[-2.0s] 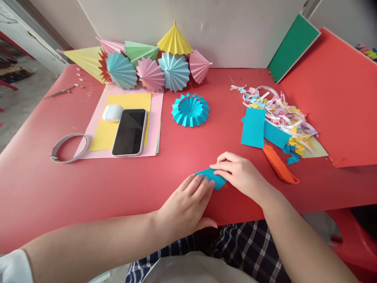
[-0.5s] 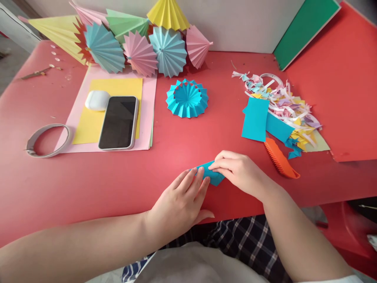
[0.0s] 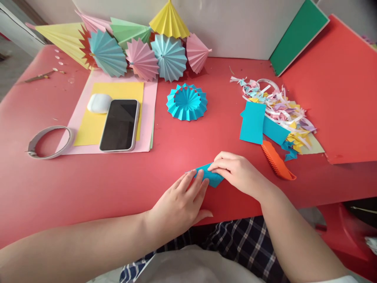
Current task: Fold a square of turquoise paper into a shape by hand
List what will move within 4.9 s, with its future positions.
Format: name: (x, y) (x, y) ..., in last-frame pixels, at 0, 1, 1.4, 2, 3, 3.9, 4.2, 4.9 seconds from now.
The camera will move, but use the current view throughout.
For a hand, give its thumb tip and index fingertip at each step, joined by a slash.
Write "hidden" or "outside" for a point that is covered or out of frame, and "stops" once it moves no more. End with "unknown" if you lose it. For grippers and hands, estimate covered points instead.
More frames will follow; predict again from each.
left hand: (212, 213)/(206, 182) (208, 207)/(207, 183) (208, 207)/(206, 182) (209, 206)/(207, 182) (207, 206)/(206, 181) (206, 206)/(202, 181) (206, 205)/(202, 179) (203, 205)/(199, 181)
right hand: (215, 168)/(208, 172) (213, 169)/(206, 172) (213, 169)/(205, 173) (213, 169)/(205, 172) (212, 170)/(205, 172) (209, 171)/(200, 171) stops

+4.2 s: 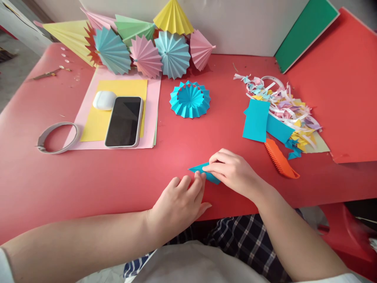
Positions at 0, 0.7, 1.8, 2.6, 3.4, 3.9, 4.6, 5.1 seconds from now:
right hand: (211, 169)/(203, 170) (211, 168)/(203, 170) (213, 168)/(204, 172) (211, 169)/(204, 171) (214, 170)/(205, 170) (214, 169)/(207, 170) (216, 170)/(212, 176) (219, 167)/(210, 168)

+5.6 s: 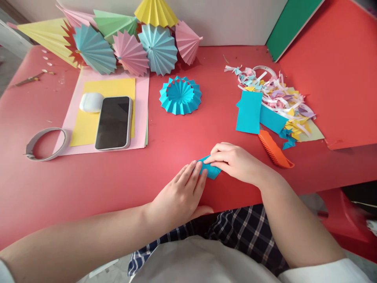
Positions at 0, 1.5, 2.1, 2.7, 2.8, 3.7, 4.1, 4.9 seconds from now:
right hand: (212, 162)/(204, 164) (213, 161)/(208, 164) (213, 161)/(208, 164) (209, 159)/(207, 163) (209, 159)/(208, 163) (212, 164)/(212, 169) (215, 165)/(211, 169) (212, 161)/(208, 164)

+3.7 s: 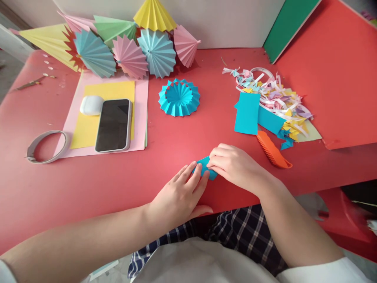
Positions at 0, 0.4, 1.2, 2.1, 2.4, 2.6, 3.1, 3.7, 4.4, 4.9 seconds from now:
small folded turquoise origami paper: (206, 168) (208, 168) (209, 169) (210, 168) (208, 170) (208, 169) (206, 169) (205, 166) (203, 171) (204, 159)
left hand: (214, 213)/(208, 174) (215, 208)/(206, 171) (216, 208)/(208, 170) (214, 206)/(207, 170) (214, 204)/(207, 170) (215, 203)/(208, 170) (203, 189)/(192, 173) (213, 221)/(214, 179) (199, 200)/(193, 174) (197, 148)/(188, 126)
right hand: (211, 165)/(211, 170) (214, 166)/(210, 170) (211, 162)/(207, 165) (222, 158)/(215, 164) (211, 163)/(206, 165) (208, 165)/(204, 169) (213, 164)/(211, 168) (213, 163)/(212, 167) (205, 166)/(203, 164) (203, 157)/(207, 158)

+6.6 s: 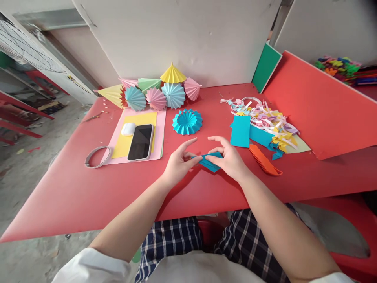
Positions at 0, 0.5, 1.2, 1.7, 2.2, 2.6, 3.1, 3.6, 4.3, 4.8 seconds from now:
small folded turquoise origami paper: (211, 162) (209, 157) (211, 153) (212, 151) (209, 155) (207, 158) (205, 151) (206, 157) (201, 154) (198, 149)
left hand: (202, 156)/(195, 139) (204, 159)/(205, 157) (203, 157)/(203, 160) (196, 157)/(198, 142) (204, 158)/(202, 147) (203, 159)/(203, 150) (201, 155)/(199, 145) (205, 164)/(207, 149) (204, 161)/(201, 147) (201, 158)/(196, 150)
right hand: (206, 156)/(208, 139) (211, 151)/(215, 131) (214, 147)/(221, 126) (218, 144)/(226, 124) (207, 156)/(210, 130) (214, 148)/(215, 128) (210, 151)/(214, 129) (210, 149)/(213, 143) (207, 155)/(205, 147) (203, 160)/(202, 155)

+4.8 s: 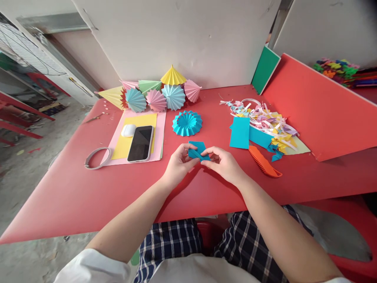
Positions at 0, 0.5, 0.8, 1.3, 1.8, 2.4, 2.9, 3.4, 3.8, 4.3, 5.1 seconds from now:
small folded turquoise origami paper: (198, 151) (199, 153) (199, 154) (199, 156) (200, 163) (200, 160) stops
left hand: (201, 159)/(196, 151) (201, 159)/(198, 149) (201, 160)/(201, 148) (200, 160)/(200, 157) (201, 160)/(202, 162) (198, 158)/(199, 161) (195, 155)/(193, 160) (199, 158)/(200, 161) (195, 158)/(202, 159) (199, 157)/(201, 163) (196, 155)/(198, 158)
right hand: (202, 161)/(202, 156) (203, 161)/(203, 160) (204, 161)/(205, 162) (206, 160)/(205, 160) (206, 160)/(206, 160) (212, 156)/(210, 150) (220, 149)/(218, 145) (204, 157)/(206, 158) stops

